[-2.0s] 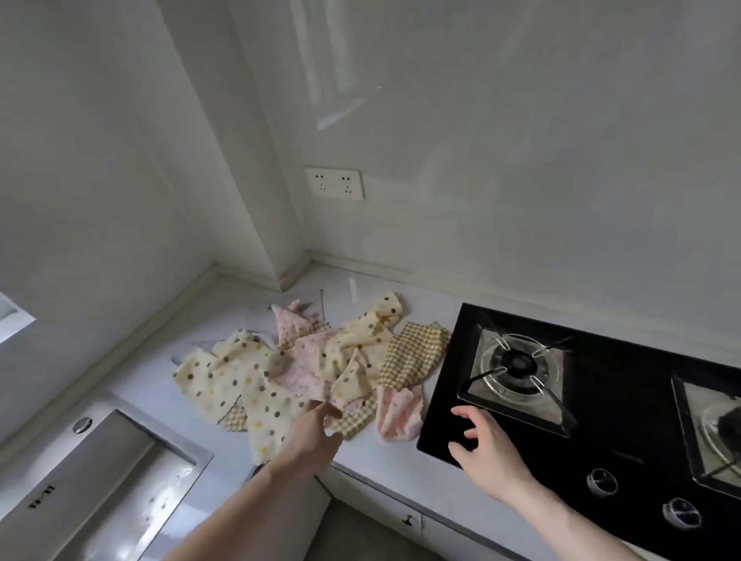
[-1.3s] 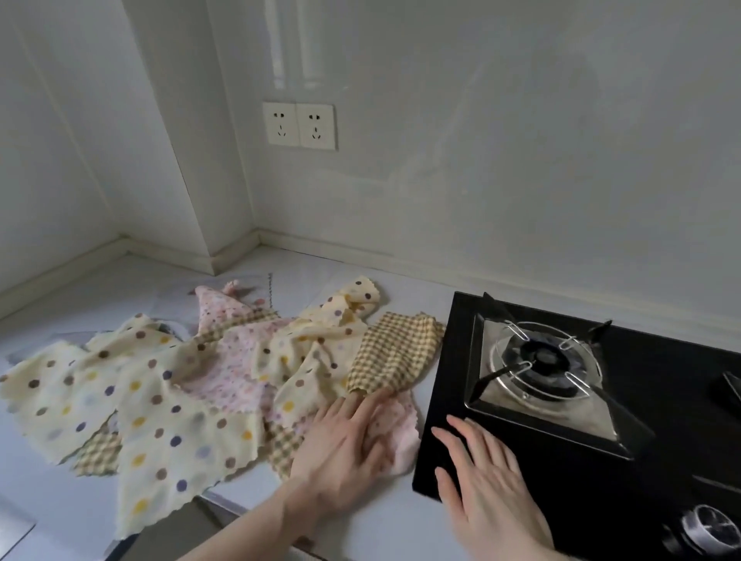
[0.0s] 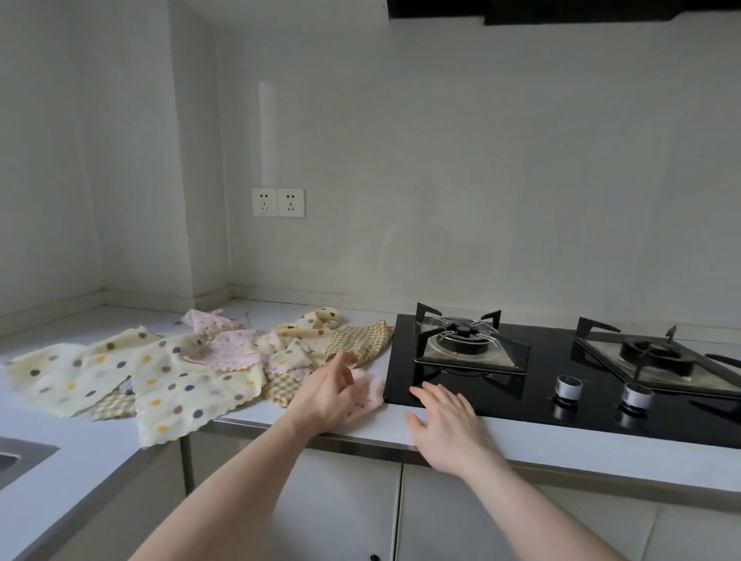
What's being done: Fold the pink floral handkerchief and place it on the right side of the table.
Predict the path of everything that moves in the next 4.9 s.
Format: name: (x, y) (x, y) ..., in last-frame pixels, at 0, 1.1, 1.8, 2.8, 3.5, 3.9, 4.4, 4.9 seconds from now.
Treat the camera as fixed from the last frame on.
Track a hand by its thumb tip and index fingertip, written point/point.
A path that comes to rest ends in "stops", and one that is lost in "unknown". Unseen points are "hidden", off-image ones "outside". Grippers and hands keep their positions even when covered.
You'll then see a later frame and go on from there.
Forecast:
pink floral handkerchief: (365, 393) (353, 367) (407, 355) (416, 373) (463, 338) (447, 413) (436, 393) (429, 397)
left hand: (366, 375)/(357, 364) (323, 334)/(337, 316) (392, 276)/(367, 280) (361, 296)/(363, 305) (387, 311)/(393, 317) (380, 404)/(384, 405) (361, 364)/(366, 361) (373, 371)/(362, 373)
right hand: (411, 407)/(413, 382) (414, 414)/(418, 383) (451, 292)/(436, 297) (507, 314)/(496, 327) (531, 325)/(517, 329) (510, 419)/(505, 424) (495, 364)/(485, 362) (482, 377)/(498, 362)

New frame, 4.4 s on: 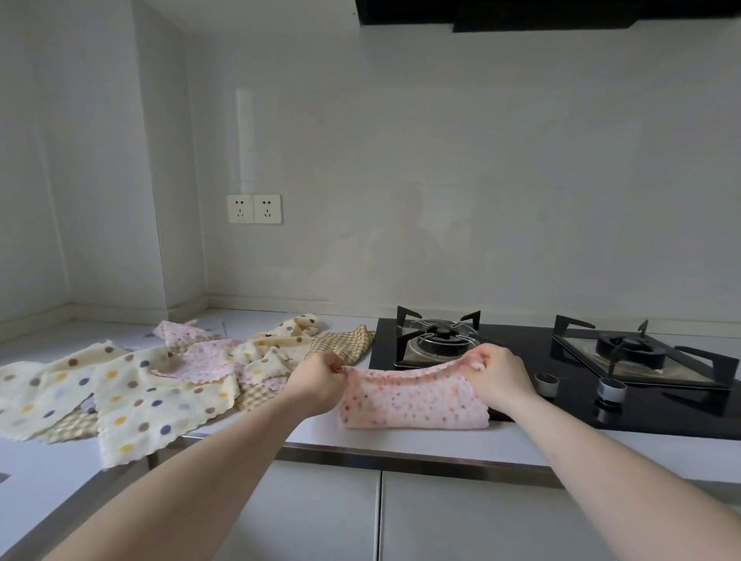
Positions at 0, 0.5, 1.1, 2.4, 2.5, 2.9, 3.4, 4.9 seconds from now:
pink floral handkerchief: (413, 397) (408, 401) (409, 400) (398, 403) (398, 402) (406, 407) (400, 396) (379, 396)
left hand: (337, 371)/(343, 367) (350, 377)/(340, 380) (340, 368)/(339, 389) (340, 382)/(343, 371) (339, 386)/(345, 376) (350, 388)/(354, 386) (345, 383)/(347, 374) (360, 388)/(347, 361)
right hand: (472, 365)/(462, 363) (460, 378)/(476, 363) (468, 369)/(473, 366) (447, 382)/(457, 371) (448, 383)/(457, 371) (445, 389)/(451, 390) (416, 350)/(416, 342) (394, 382)/(398, 378)

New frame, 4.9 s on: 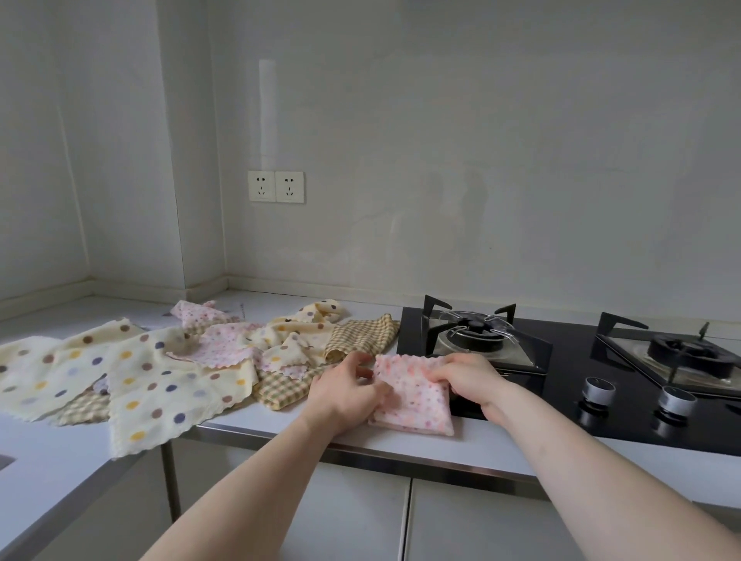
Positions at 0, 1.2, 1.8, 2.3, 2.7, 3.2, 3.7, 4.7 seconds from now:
pink floral handkerchief: (411, 394) (402, 393) (399, 399) (407, 398) (402, 391) (399, 387) (463, 322) outside
left hand: (391, 385)/(375, 354) (373, 377)/(375, 375) (378, 377)/(370, 401) (396, 394)/(384, 382) (388, 384)/(373, 379) (382, 372)/(373, 370) (433, 318)/(431, 320) outside
right hand: (427, 379)/(432, 376) (434, 390)/(434, 385) (428, 399)/(433, 410) (421, 392)/(428, 379) (430, 392)/(433, 381) (429, 380)/(427, 378) (492, 311)/(490, 313) outside

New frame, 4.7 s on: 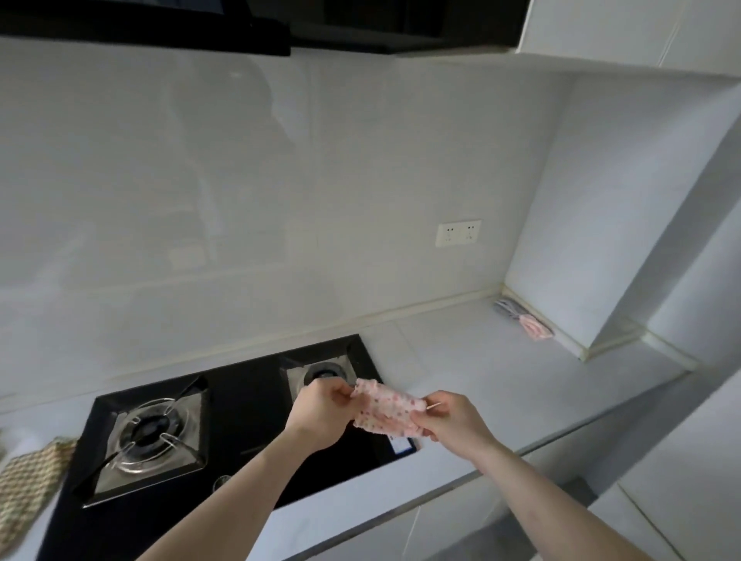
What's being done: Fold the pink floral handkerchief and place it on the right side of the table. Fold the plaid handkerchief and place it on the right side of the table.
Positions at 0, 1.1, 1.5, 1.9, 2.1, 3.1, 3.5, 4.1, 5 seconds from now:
pink floral handkerchief: (388, 409) (546, 344) (564, 342) (557, 339) (554, 338) hidden hidden hidden hidden
left hand: (364, 397)/(355, 410) (444, 327)/(443, 331) (470, 325)/(469, 326) (476, 323)/(475, 325) (471, 324)/(471, 326) (338, 443)/(330, 433) outside outside outside
right hand: (413, 419)/(417, 417) (558, 359)/(557, 362) (571, 355)/(571, 359) unknown

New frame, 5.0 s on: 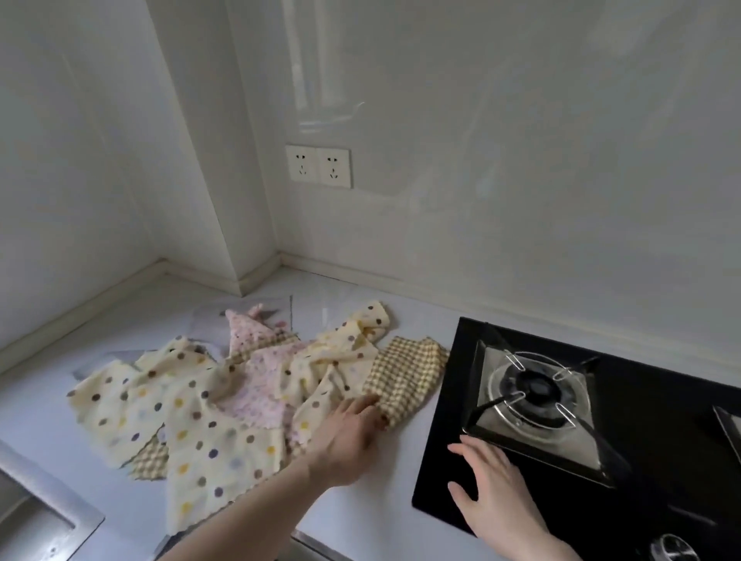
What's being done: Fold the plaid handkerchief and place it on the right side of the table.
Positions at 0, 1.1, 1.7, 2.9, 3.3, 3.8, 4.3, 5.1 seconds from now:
brown and cream plaid handkerchief: (403, 376) (403, 391) (414, 402) (481, 559) (476, 531) (476, 496) (480, 482) (474, 501)
left hand: (373, 434)/(383, 416) (362, 448)/(371, 436) (398, 446)/(391, 449) outside (406, 523)/(396, 527) (419, 463)/(421, 465) (413, 478)/(430, 477) (398, 532)/(397, 534)
right hand: (447, 475)/(446, 440) (451, 506)/(450, 474) (433, 531)/(437, 510) outside outside (570, 542)/(556, 534) (559, 539)/(544, 537) outside

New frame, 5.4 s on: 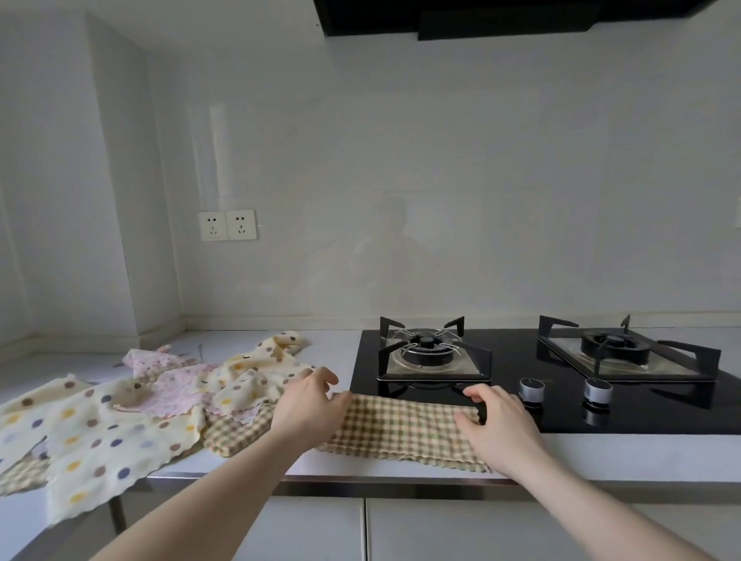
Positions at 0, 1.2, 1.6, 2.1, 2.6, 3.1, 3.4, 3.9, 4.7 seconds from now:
brown and cream plaid handkerchief: (405, 430) (397, 413) (372, 422) (366, 419) (364, 418) (366, 420) (370, 412) (362, 402) (364, 403)
left hand: (345, 389)/(337, 382) (338, 390)/(336, 394) (331, 395)/(338, 391) (333, 387)/(339, 393) (336, 402)/(345, 386) (343, 397)/(344, 393) (342, 390)/(346, 387) (336, 397)/(342, 395) (346, 396)/(332, 389)
right hand: (456, 409)/(460, 395) (432, 353)/(435, 346) (362, 376)/(368, 366) (387, 379)/(379, 365) (376, 399)/(384, 385) (386, 411)/(390, 389) (396, 398)/(388, 387) (390, 406)/(384, 401) (381, 396)/(390, 387)

